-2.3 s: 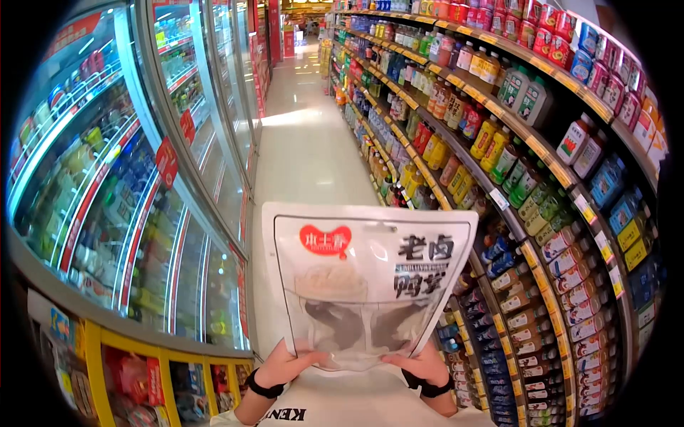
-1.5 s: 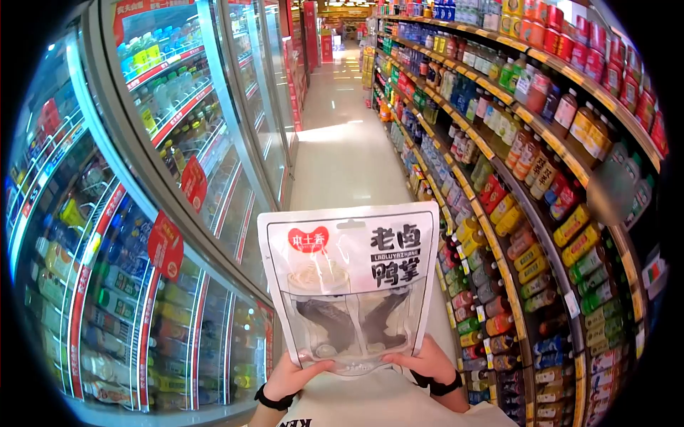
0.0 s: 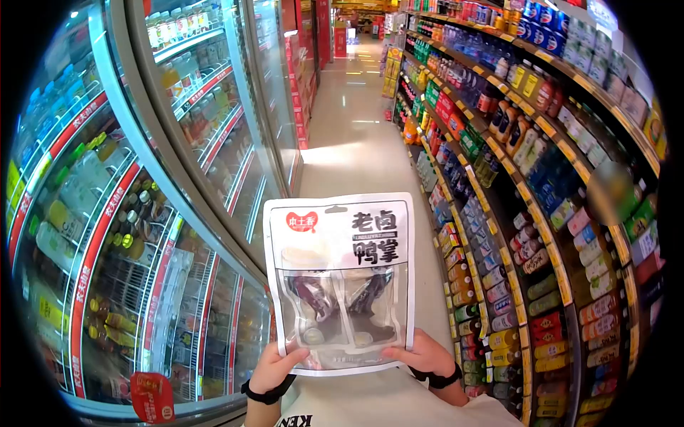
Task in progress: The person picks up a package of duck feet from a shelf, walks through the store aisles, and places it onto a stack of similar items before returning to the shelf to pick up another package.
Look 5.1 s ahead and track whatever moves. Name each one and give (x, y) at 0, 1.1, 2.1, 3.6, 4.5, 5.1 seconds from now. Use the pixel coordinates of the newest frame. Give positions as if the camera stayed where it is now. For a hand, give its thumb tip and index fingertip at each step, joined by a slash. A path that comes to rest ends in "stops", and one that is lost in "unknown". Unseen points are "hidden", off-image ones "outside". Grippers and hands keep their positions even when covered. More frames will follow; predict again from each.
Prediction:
white duck feet package: (341, 284) (382, 135) (347, 86) (333, 59) (338, 52) (326, 44)
left hand: (304, 350)/(313, 343) (360, 158)/(363, 158) (336, 98)/(337, 99) (328, 64)/(327, 65) (337, 55)/(335, 56) (324, 49)/(323, 49)
right hand: (382, 353)/(379, 346) (407, 156)/(404, 154) (365, 95)/(365, 98) (345, 63)/(345, 65) (349, 53)/(349, 53) (337, 46)/(338, 44)

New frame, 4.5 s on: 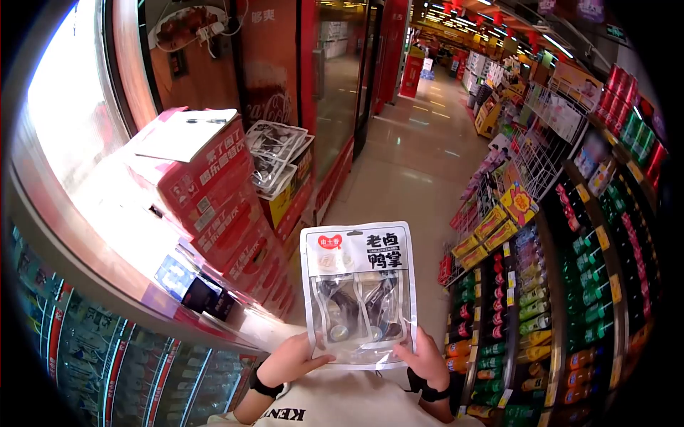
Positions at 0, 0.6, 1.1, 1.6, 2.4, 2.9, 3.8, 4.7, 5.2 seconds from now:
white duck feet package: (359, 296) (345, 177) (296, 147) (258, 148) (261, 163) (261, 163) hidden hidden hidden
left hand: (331, 357)/(329, 337) (321, 225)/(321, 211) (286, 179)/(273, 166) (271, 168)/(250, 169) (290, 194)/(269, 198) (390, 329)/(379, 352) outside unknown
right hand: (392, 345)/(399, 324) (376, 222)/(385, 199) (329, 162)/(327, 152) (295, 142)/(285, 135) (289, 150)/(279, 146) (327, 269)/(315, 275) outside unknown

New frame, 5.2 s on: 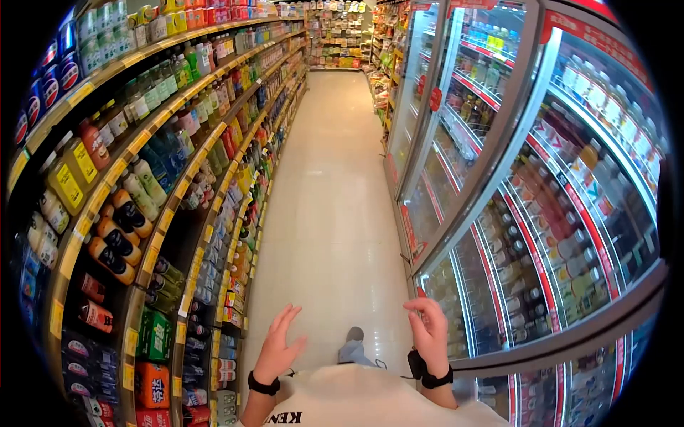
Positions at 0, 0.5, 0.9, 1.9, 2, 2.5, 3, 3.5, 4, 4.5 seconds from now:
left hand: (306, 335)/(299, 309) (343, 230)/(338, 211) (331, 165)/(329, 152) (319, 103)/(318, 98) (322, 97)/(321, 92) (322, 92)/(320, 90) (311, 72)/(312, 71) (323, 65)/(323, 64) (329, 64)/(328, 63) (324, 54)/(324, 53)
right hand: (412, 313)/(409, 306) (419, 209)/(416, 204) (394, 166)/(392, 162) (356, 97)/(355, 95) (360, 91)/(359, 89) (354, 87)/(353, 86) (337, 71)/(337, 70) (344, 64)/(343, 63) (348, 62)/(347, 61) (341, 53)/(341, 52)

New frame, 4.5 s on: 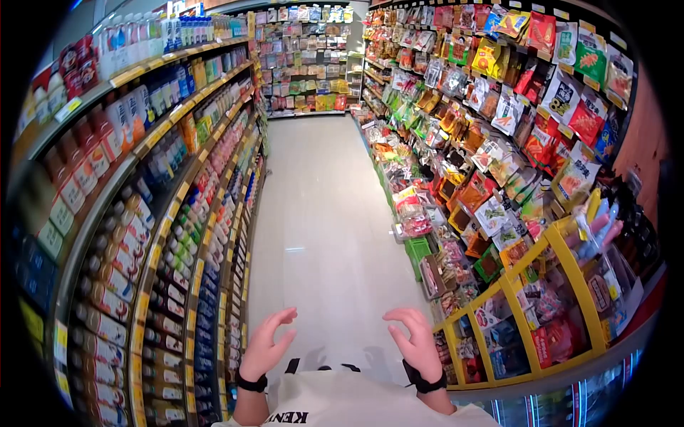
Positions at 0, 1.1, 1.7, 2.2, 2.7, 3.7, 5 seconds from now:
left hand: (294, 330)/(293, 308) (336, 181)/(336, 171) (321, 129)/(323, 122) (324, 118)/(325, 114) (345, 96)/(345, 92) (358, 85)/(360, 84) (417, 65)/(423, 70)
right hand: (393, 326)/(390, 316) (379, 167)/(377, 163) (357, 128)/(356, 124) (350, 118)/(349, 116) (373, 98)/(372, 96) (379, 91)/(380, 91) (430, 75)/(432, 76)

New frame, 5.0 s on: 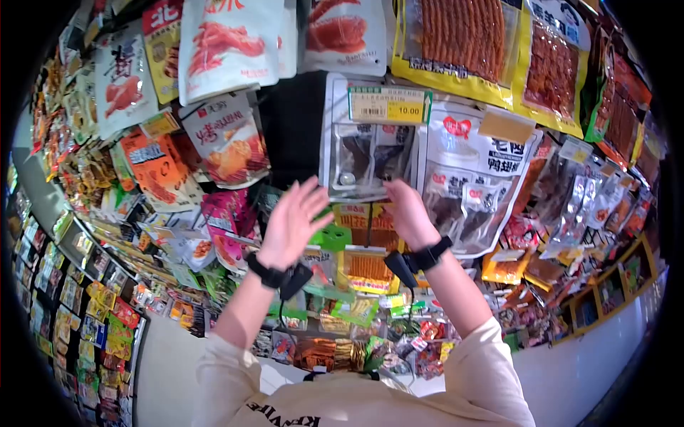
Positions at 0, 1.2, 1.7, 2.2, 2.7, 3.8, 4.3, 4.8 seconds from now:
white duck feet package: (371, 139) (336, 189) (420, 323) outside hidden hidden hidden hidden
left hand: (292, 181)/(317, 177) (266, 234)/(286, 228) (338, 371)/(352, 330) outside unknown
right hand: (387, 181)/(382, 179) (373, 275)/(374, 254) (440, 395)/(444, 373) outside unknown

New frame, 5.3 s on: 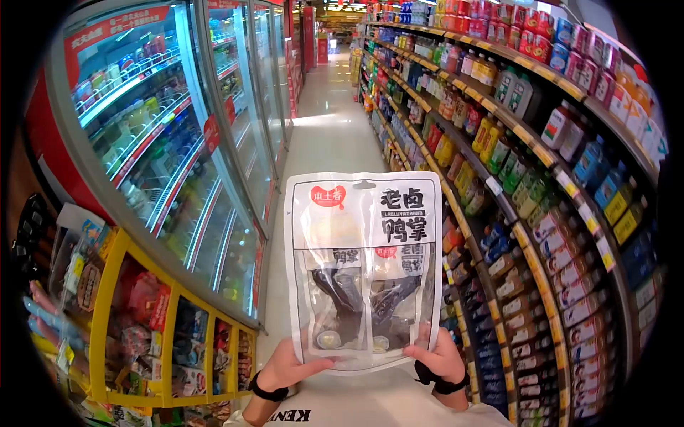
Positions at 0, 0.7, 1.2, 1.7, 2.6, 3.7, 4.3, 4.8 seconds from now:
white duck feet package: (363, 272) (368, 159) (343, 119) (356, 90) (335, 68) (340, 59) (330, 52) (335, 49)
left hand: (330, 364)/(327, 331) (346, 199)/(345, 197) (329, 138)/(327, 138) (345, 103)/(346, 105) (325, 77)/(325, 79) (334, 64)/(333, 66) (325, 56)/(324, 57) (331, 53)/(331, 55)
right hand: (403, 350)/(412, 347) (391, 197)/(398, 200) (361, 140)/(367, 142) (372, 101)/(377, 103) (347, 77)/(349, 76) (351, 63)/(351, 63) (340, 56)/(339, 57) (344, 53)/(344, 53)

